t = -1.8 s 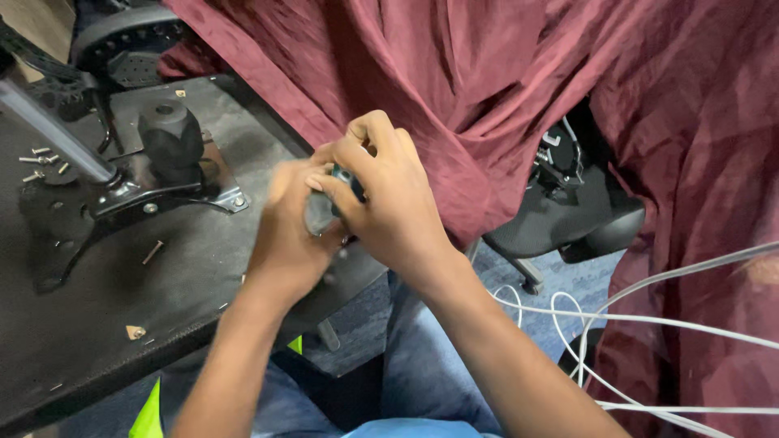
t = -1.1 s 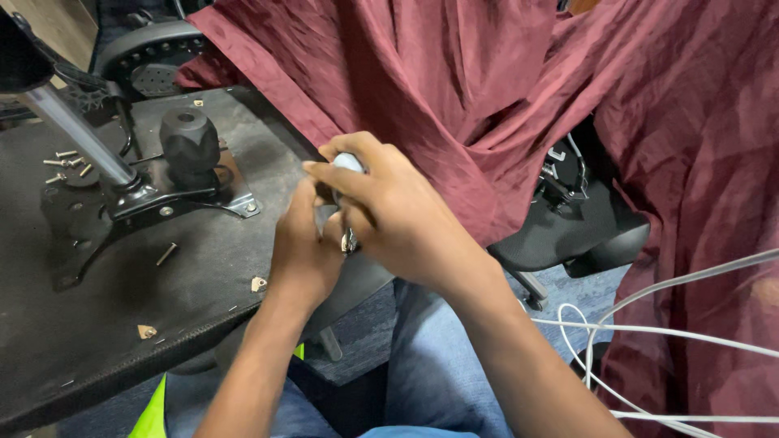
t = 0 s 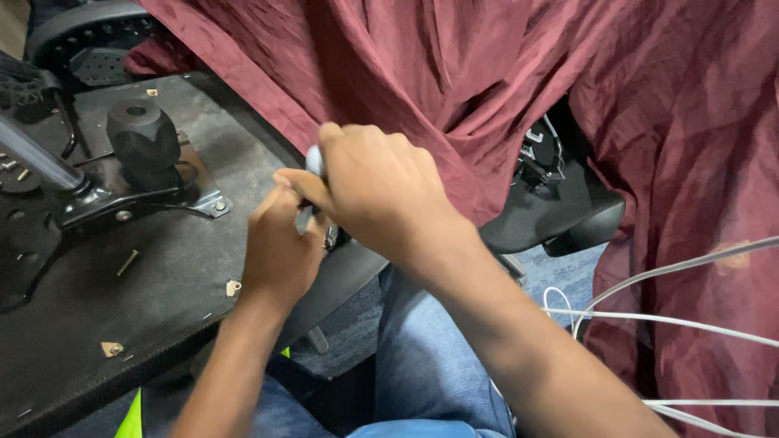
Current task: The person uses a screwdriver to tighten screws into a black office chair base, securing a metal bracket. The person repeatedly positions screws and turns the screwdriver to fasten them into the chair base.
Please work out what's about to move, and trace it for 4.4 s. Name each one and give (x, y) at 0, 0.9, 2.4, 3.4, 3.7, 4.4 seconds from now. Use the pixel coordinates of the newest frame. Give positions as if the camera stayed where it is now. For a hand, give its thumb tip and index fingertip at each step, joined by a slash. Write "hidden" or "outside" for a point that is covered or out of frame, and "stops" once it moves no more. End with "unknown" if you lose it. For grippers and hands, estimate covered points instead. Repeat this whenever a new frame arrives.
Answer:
teal and white screwdriver: (318, 183) (302, 183) (308, 199) (303, 195) (318, 181) (372, 185)
left hand: (327, 206)/(321, 190) (339, 218)/(321, 207) (337, 213)/(326, 201) (316, 220)/(311, 194) (321, 242)/(317, 230) (329, 239)/(333, 213)
right hand: (290, 176)/(336, 155) (278, 190)/(310, 155) (278, 186)/(322, 168) (285, 178)/(284, 135) (291, 160)/(301, 117) (399, 150)/(407, 130)

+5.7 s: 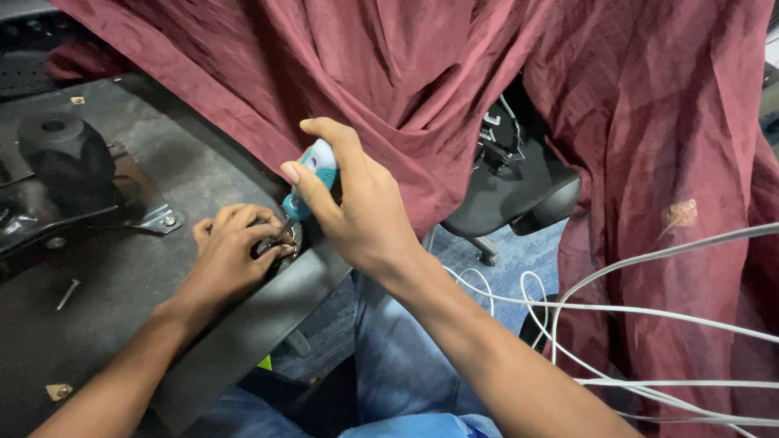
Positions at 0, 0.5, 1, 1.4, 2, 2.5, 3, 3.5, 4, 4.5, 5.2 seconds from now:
teal and white screwdriver: (303, 195) (302, 196) (270, 181) (245, 204) (273, 199) (276, 195) (270, 204) (369, 175) (381, 227) (338, 234) (320, 248)
right hand: (289, 173)/(307, 126) (279, 174)/(296, 127) (233, 186)/(233, 127) (211, 218)/(196, 161) (241, 185)/(219, 148) (248, 185)/(231, 146) (235, 205)/(223, 166) (397, 110)/(414, 74) (389, 164)/(386, 151) (339, 173)/(342, 147) (302, 187)/(302, 165)

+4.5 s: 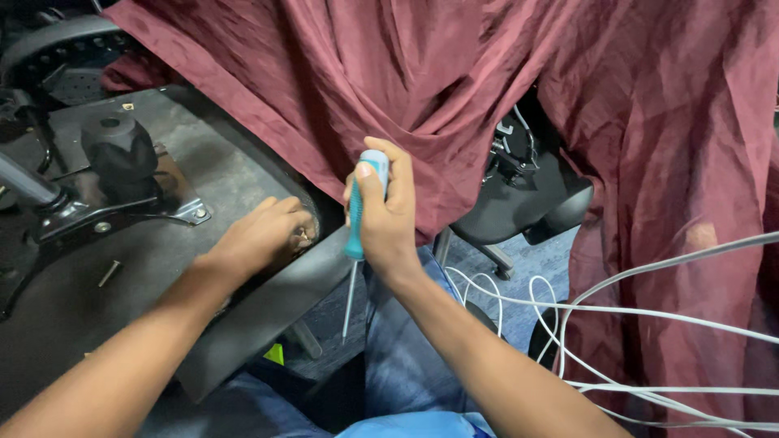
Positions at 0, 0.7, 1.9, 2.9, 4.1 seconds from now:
teal and white screwdriver: (358, 225) (339, 238) stops
left hand: (297, 244)/(308, 232) (296, 252)/(304, 236) (304, 245)/(308, 237) (304, 250)/(305, 235) (322, 225)/(302, 213)
right hand: (361, 167)/(365, 143) (325, 180)/(326, 160) stops

